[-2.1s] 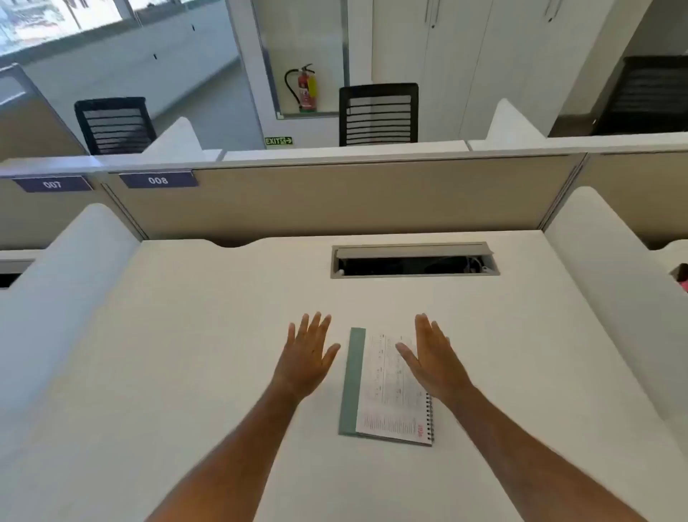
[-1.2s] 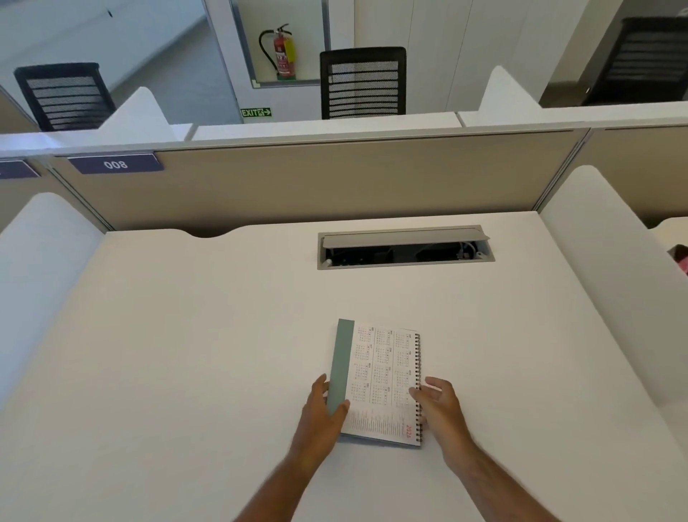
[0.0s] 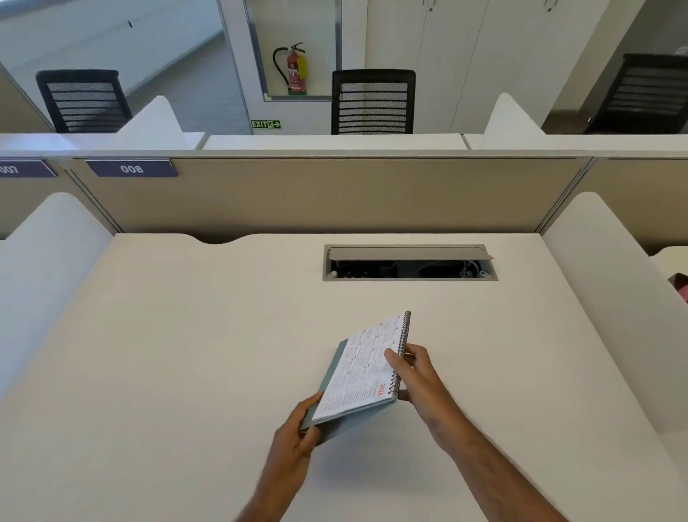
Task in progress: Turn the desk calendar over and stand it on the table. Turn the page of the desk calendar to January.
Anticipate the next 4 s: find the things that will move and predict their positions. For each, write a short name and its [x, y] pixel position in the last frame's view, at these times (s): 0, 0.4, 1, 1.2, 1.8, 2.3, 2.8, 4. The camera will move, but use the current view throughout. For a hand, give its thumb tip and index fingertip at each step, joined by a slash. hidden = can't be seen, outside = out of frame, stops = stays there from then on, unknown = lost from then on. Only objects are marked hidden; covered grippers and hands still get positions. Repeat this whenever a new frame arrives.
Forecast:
spiral-bound desk calendar: [358, 377] [347, 391] [348, 407] [348, 410] [343, 394] [335, 379] [338, 392] [273, 287]
left hand: [316, 428]/[325, 393] [295, 421]/[316, 400] [300, 429]/[312, 424] [296, 436]/[315, 431] [297, 388]/[306, 377] [278, 365]/[271, 341] [260, 379]/[267, 364] [228, 300]/[216, 288]
right hand: [388, 352]/[392, 346] [402, 331]/[409, 323] [398, 356]/[409, 367] [392, 367]/[401, 367] [390, 363]/[401, 360] [383, 360]/[397, 362] [393, 363]/[394, 360] [315, 291]/[320, 264]

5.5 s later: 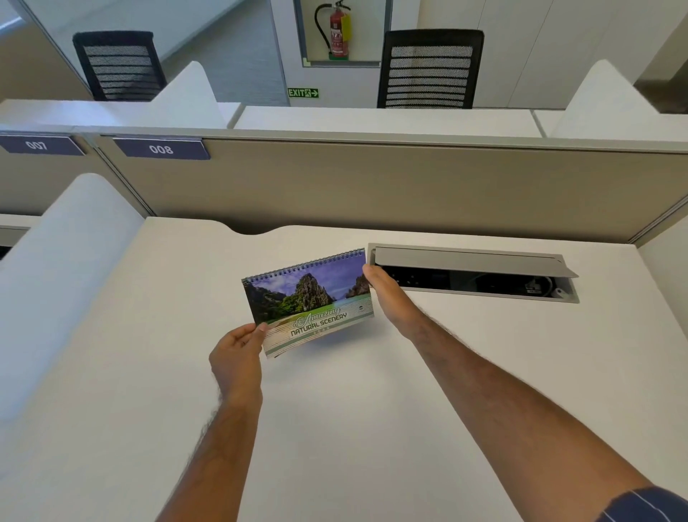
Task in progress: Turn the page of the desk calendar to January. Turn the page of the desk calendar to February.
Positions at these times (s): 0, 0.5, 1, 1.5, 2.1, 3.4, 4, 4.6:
left hand: [265, 328]/[259, 328] [245, 324]/[261, 311] [221, 265]/[233, 260] [258, 315]/[250, 309] [260, 324]/[262, 326] [243, 274]/[246, 265] [257, 310]/[248, 302] [262, 324]/[265, 327]
right hand: [364, 269]/[350, 273] [383, 258]/[352, 273] [383, 257]/[352, 273] [377, 259]/[352, 271] [377, 259]/[349, 274] [385, 260]/[359, 270] [381, 260]/[354, 271] [378, 260]/[353, 272]

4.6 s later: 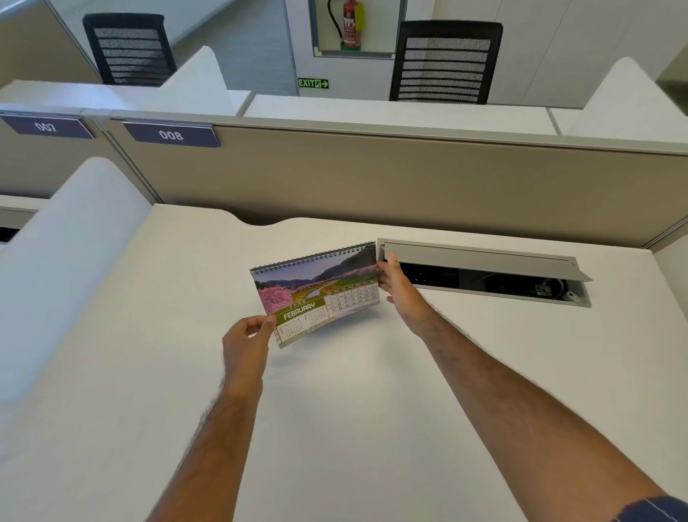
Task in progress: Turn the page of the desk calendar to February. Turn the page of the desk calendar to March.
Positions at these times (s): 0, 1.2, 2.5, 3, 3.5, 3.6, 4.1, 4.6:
left hand: [269, 316]/[272, 319] [247, 298]/[261, 297] [286, 312]/[271, 292] [273, 318]/[255, 303] [274, 318]/[271, 315] [273, 319]/[269, 315] [239, 297]/[266, 293] [238, 271]/[258, 260]

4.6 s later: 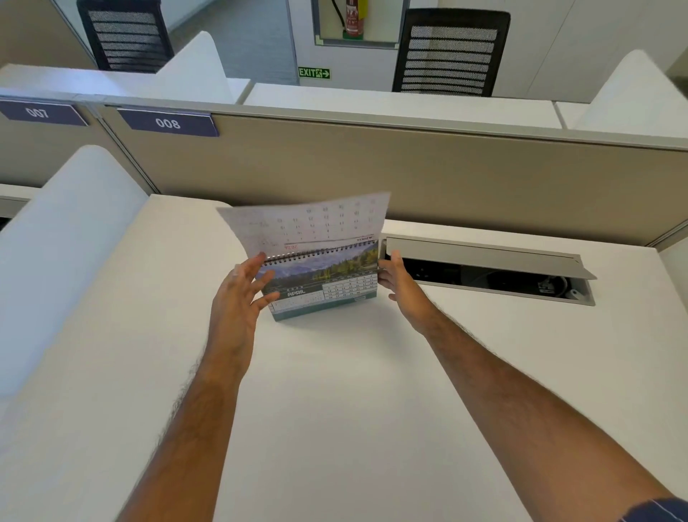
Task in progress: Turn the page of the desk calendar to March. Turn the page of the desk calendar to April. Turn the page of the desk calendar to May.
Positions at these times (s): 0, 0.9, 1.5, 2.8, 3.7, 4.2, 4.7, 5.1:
left hand: [237, 265]/[257, 254] [288, 307]/[270, 287] [271, 313]/[273, 318] [220, 269]/[265, 265] [265, 290]/[245, 284] [278, 310]/[257, 300] [268, 315]/[267, 317] [265, 307]/[278, 301]

